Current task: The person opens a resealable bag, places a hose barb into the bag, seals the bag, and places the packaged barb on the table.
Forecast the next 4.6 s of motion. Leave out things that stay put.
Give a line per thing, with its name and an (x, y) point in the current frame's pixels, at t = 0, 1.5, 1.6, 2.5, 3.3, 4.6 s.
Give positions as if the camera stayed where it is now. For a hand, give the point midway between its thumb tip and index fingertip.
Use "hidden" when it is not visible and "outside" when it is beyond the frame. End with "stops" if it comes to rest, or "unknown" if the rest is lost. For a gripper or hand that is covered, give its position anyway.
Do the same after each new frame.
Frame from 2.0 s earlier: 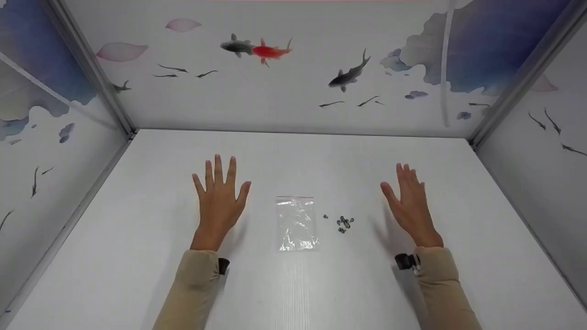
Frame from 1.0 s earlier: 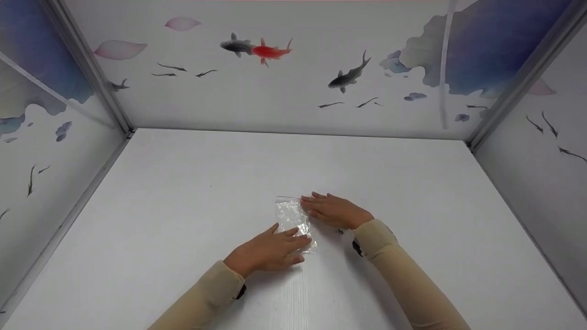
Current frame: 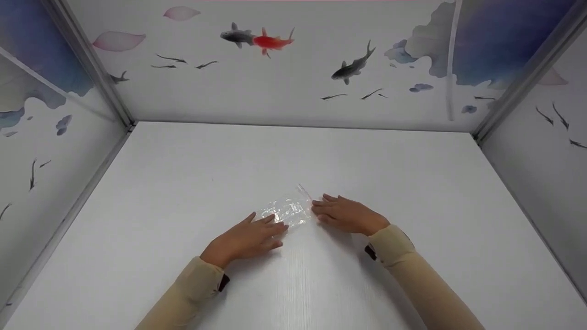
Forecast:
left hand: (288, 235) (305, 213) (309, 213) (312, 213) (310, 212) (309, 209)
right hand: (320, 213) (323, 205) (322, 203) (314, 206) (310, 205) (308, 202)

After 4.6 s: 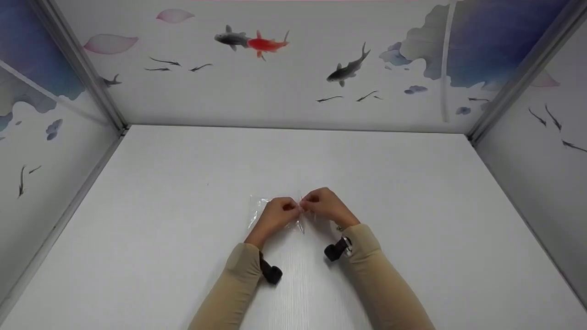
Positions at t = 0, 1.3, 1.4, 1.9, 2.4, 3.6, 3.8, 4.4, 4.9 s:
clear resealable plastic bag: (276, 213) (280, 214) (282, 214) (293, 213) (293, 216) stops
left hand: (305, 212) (302, 204) (301, 203) (298, 203) (294, 205) (297, 206) (299, 204) (305, 204) (309, 211)
right hand: (305, 206) (308, 202) (309, 202) (316, 201) (319, 202) (319, 208) (318, 208) stops

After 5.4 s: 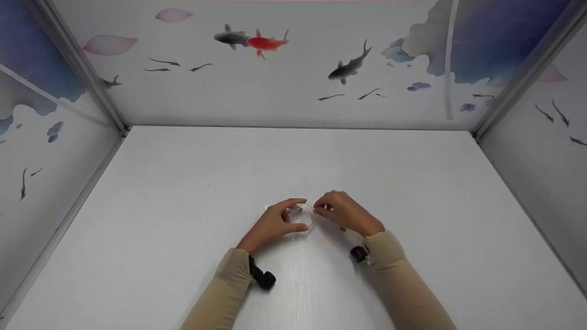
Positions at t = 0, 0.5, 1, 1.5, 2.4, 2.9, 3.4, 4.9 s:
small metal hose barb: (326, 215) (326, 215) (326, 215) (327, 215) (326, 215) (325, 209) (318, 205) (303, 218)
right hand: (318, 212) (330, 210) (337, 211) (331, 217) (330, 216) (331, 211) (324, 208) (325, 212)

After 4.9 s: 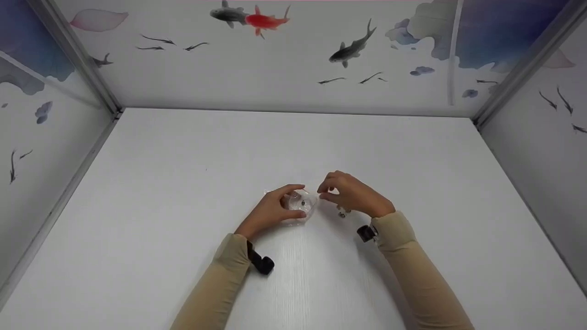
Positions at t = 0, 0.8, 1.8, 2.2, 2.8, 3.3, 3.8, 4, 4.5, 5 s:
small metal hose barb: hidden hidden (339, 201) (339, 202) (334, 197) (325, 192) (316, 193) (313, 193) (308, 199) (303, 203)
right hand: (324, 198) (343, 200) (344, 204) (343, 204) (339, 200) (330, 195) (320, 195) stops

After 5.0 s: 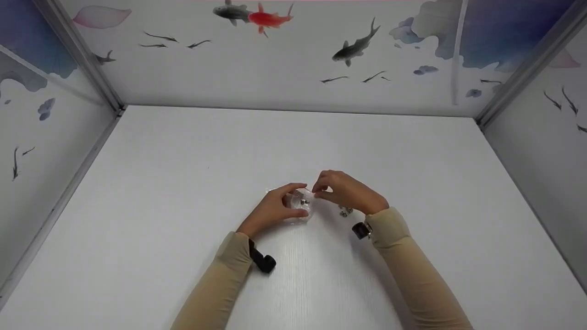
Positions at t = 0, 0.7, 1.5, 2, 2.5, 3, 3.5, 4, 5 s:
small metal hose barb: hidden hidden (338, 204) (337, 205) (337, 204) (331, 195) (321, 191) (313, 192) (307, 209)
right hand: (320, 197) (337, 202) (343, 207) (341, 207) (340, 206) (335, 198) (326, 193) (318, 195) (324, 198)

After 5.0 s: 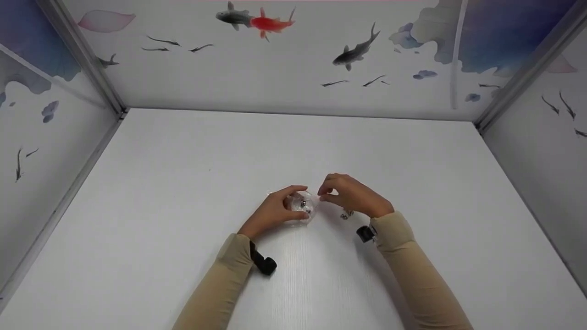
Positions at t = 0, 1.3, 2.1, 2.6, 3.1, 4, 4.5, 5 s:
small metal hose barb: hidden (353, 204) (355, 205) (354, 205) (351, 202) (326, 194) (315, 196) (310, 198)
right hand: (325, 200) (358, 207) (360, 209) (358, 208) (356, 205) (332, 198) (320, 200) (316, 201)

